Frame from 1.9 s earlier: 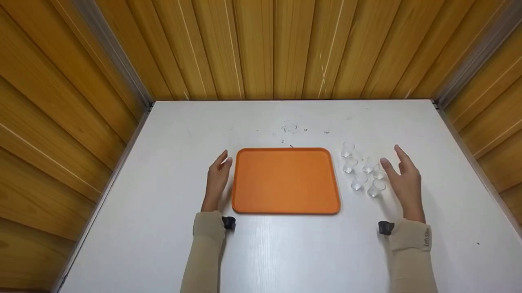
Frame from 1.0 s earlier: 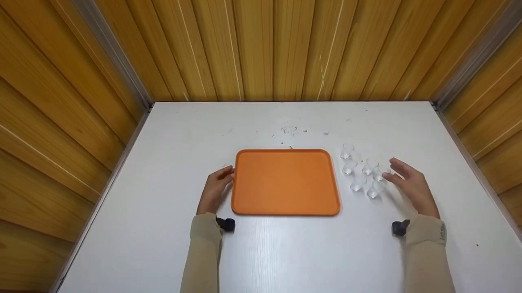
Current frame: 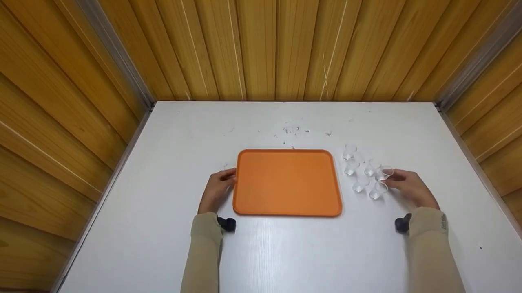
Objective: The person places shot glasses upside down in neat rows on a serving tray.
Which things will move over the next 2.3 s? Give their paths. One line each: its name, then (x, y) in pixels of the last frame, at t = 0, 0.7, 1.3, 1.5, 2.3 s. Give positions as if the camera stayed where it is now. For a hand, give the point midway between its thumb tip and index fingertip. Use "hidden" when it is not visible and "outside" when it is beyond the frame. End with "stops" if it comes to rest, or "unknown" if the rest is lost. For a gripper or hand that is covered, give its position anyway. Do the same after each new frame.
clear shot glass: (383, 173) (386, 172) (390, 161) (389, 155) (353, 142)
right hand: (387, 180) (389, 179) (393, 168) (391, 162) (355, 150)

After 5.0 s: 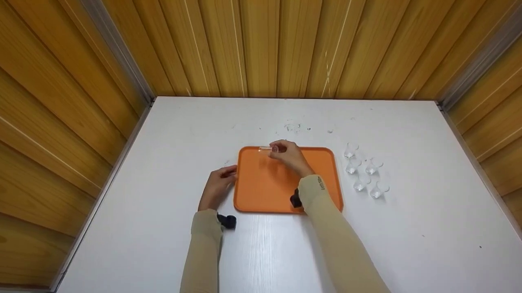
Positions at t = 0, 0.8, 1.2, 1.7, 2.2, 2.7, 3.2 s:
clear shot glass: (266, 150) (266, 161) stops
right hand: (274, 154) (267, 160) (267, 159) (270, 160) (278, 159) (296, 150) (322, 144)

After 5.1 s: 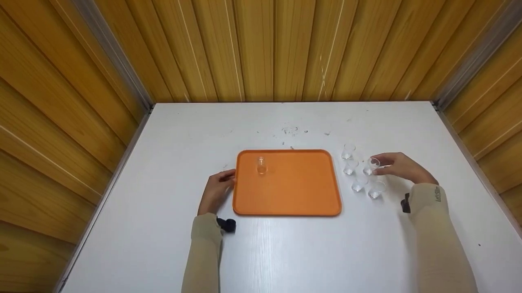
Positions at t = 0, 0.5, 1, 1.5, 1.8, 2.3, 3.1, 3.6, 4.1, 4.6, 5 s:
clear shot glass: (371, 167) (371, 167) (370, 167) (375, 165) (378, 161) (378, 151) (367, 143) (351, 142) (330, 145) (312, 150) (302, 155)
right hand: (376, 168) (374, 171) (373, 172) (378, 172) (380, 168) (380, 158) (368, 150) (353, 150) (332, 154) (316, 159) (307, 164)

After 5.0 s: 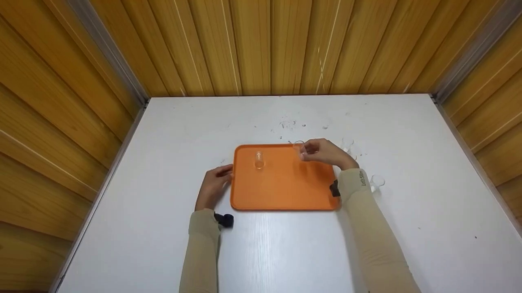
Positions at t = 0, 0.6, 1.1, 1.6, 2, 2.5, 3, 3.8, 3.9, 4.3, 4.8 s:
clear shot glass: (300, 150) (292, 152) (290, 155) (287, 156) (287, 157) (289, 160) (288, 159) (283, 159) stops
right hand: (305, 159) (298, 160) (296, 161) (294, 159) (293, 158) (293, 157) (291, 158) stops

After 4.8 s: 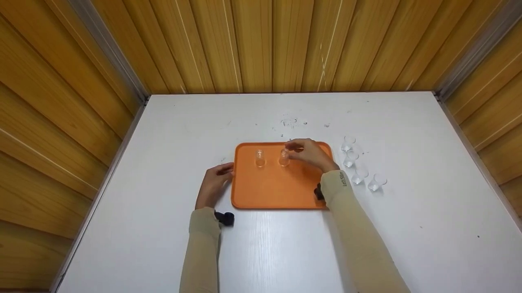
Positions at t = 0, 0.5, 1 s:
right hand: (289, 153) (292, 151) (305, 147)

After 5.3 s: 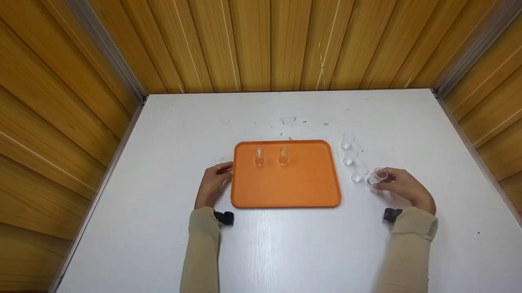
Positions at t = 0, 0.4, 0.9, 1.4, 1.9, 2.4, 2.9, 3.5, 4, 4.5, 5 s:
clear shot glass: (377, 177) (380, 171) (371, 163) (359, 154) (339, 149) (326, 152) (319, 151) (312, 150) (312, 152) (311, 155) (308, 156)
right hand: (378, 184) (379, 178) (372, 171) (360, 163) (342, 159) (330, 158) (325, 159) (320, 156) (319, 152) (316, 152) (312, 153)

